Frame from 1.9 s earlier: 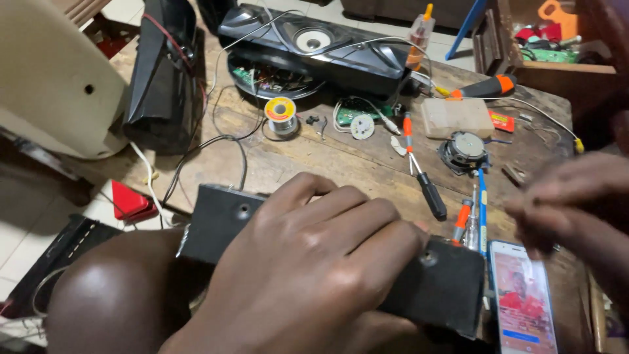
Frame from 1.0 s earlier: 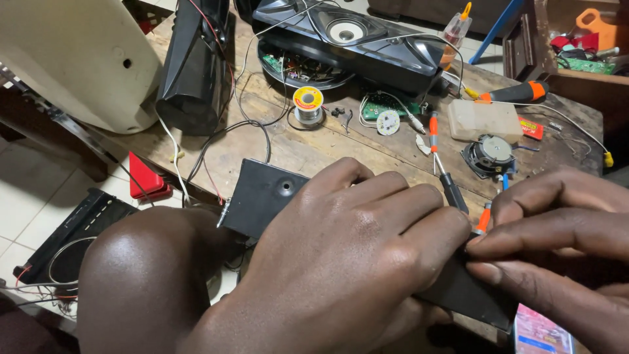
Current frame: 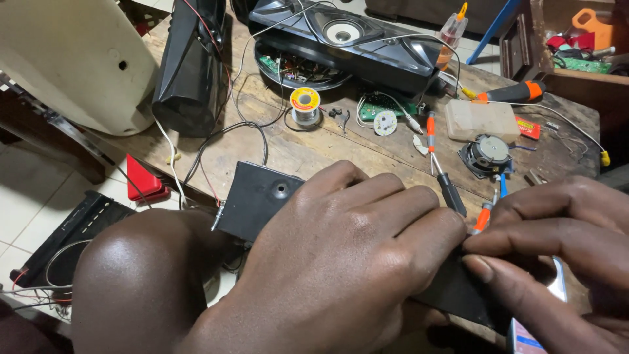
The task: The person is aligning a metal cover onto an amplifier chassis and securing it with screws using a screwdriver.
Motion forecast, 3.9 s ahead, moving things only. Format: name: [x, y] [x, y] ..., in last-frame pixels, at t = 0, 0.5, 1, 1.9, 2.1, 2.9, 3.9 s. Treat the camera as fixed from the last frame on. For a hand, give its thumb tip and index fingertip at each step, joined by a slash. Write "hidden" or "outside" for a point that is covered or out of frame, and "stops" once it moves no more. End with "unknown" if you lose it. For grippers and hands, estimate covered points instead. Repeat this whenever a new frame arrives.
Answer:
black metal amplifier chassis with cover: [364, 246] [367, 247] [374, 248] [384, 234] [385, 234] [391, 236] [379, 245]
left hand: [428, 311]/[431, 247] [431, 310]/[433, 246] [443, 316]/[460, 236] [468, 227]/[453, 236] [467, 228]/[454, 235] [471, 234]/[463, 236] [447, 233]/[439, 227]
right hand: [483, 271]/[474, 257] [473, 270]/[482, 256] [582, 209]/[578, 238] [522, 165]/[523, 158] [523, 167]/[523, 162] [500, 142]/[504, 139] [474, 282]/[491, 257]

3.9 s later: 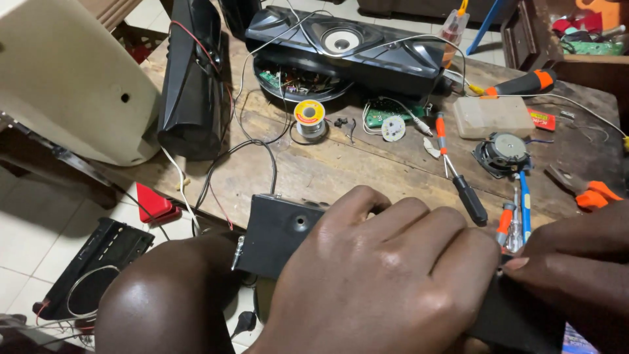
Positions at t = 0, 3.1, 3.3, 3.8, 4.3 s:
black metal amplifier chassis with cover: [398, 277] [402, 269] [393, 259] stops
clear-handled tester screwdriver: [516, 221] [516, 221] [516, 221] [529, 215] [535, 231]
small metal screw: [499, 271] [511, 267] [503, 260] stops
left hand: [470, 261]/[461, 255] [476, 329]/[470, 256] [471, 321]/[474, 245] [482, 325]/[486, 242] [486, 327]/[479, 243]
right hand: [501, 298]/[518, 273] [595, 225]/[566, 211] [582, 166]/[579, 163] [528, 243]/[528, 232] [541, 259]/[546, 216]

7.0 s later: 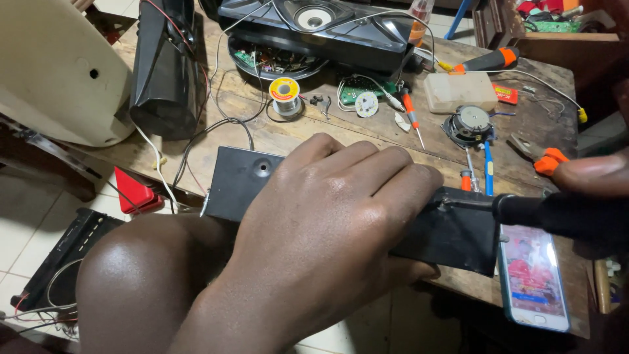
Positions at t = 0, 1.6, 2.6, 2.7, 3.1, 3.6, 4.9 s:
black-handled screwdriver: hidden [517, 198] [518, 191] [515, 199] [535, 195] [525, 197] [524, 184]
left hand: [413, 273]/[420, 194] [422, 264]/[422, 179] [419, 265]/[414, 185] [422, 265]/[414, 183] [426, 269]/[415, 186] [423, 269]/[412, 194] [427, 266]/[416, 187]

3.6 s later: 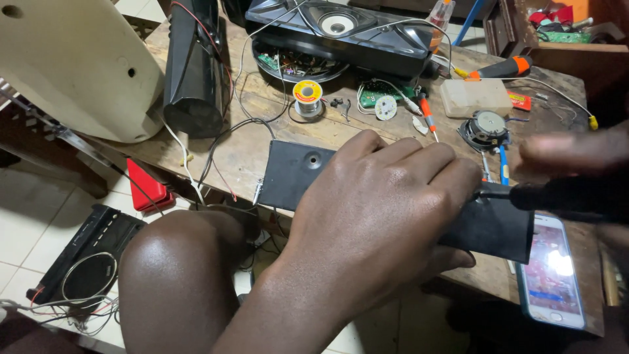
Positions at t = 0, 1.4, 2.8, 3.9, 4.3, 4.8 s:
black metal amplifier chassis with cover: [396, 202] [396, 200] [412, 193] [411, 177] [412, 170] [375, 166]
black-handled screwdriver: [545, 197] [550, 182] outside [450, 271] [448, 290] [503, 256]
small metal screw: hidden [480, 195] [501, 183] [492, 149] [493, 140] [458, 142]
left hand: [454, 261]/[448, 189] [458, 257]/[451, 182] [479, 254]/[450, 145] [336, 122]/[328, 94] [250, 97]/[318, 93] [279, 126]/[281, 97]
right hand: [539, 184]/[530, 158] [556, 201]/[545, 154] [617, 140]/[615, 104] [478, 310]/[434, 257] [469, 313]/[455, 300] [446, 260]/[441, 246]

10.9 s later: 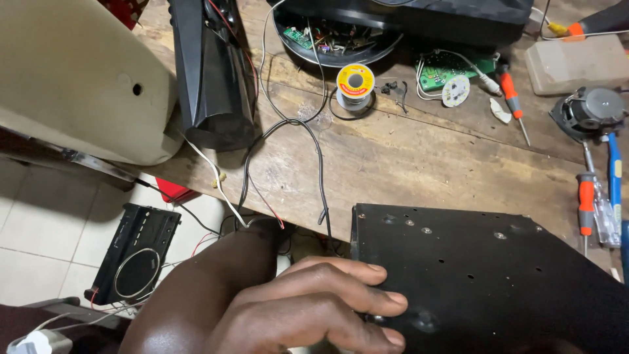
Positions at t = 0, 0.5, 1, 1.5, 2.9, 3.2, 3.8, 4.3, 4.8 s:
black metal amplifier chassis with cover: [482, 285] [471, 273] [537, 267] [589, 255] outside outside outside outside outside
small metal screw: hidden hidden hidden hidden outside outside outside [585, 118] [553, 135]
left hand: outside [378, 349]/outside outside/[398, 253] outside/[398, 296] outside outside outside outside/[595, 38] [624, 235]/[542, 54]

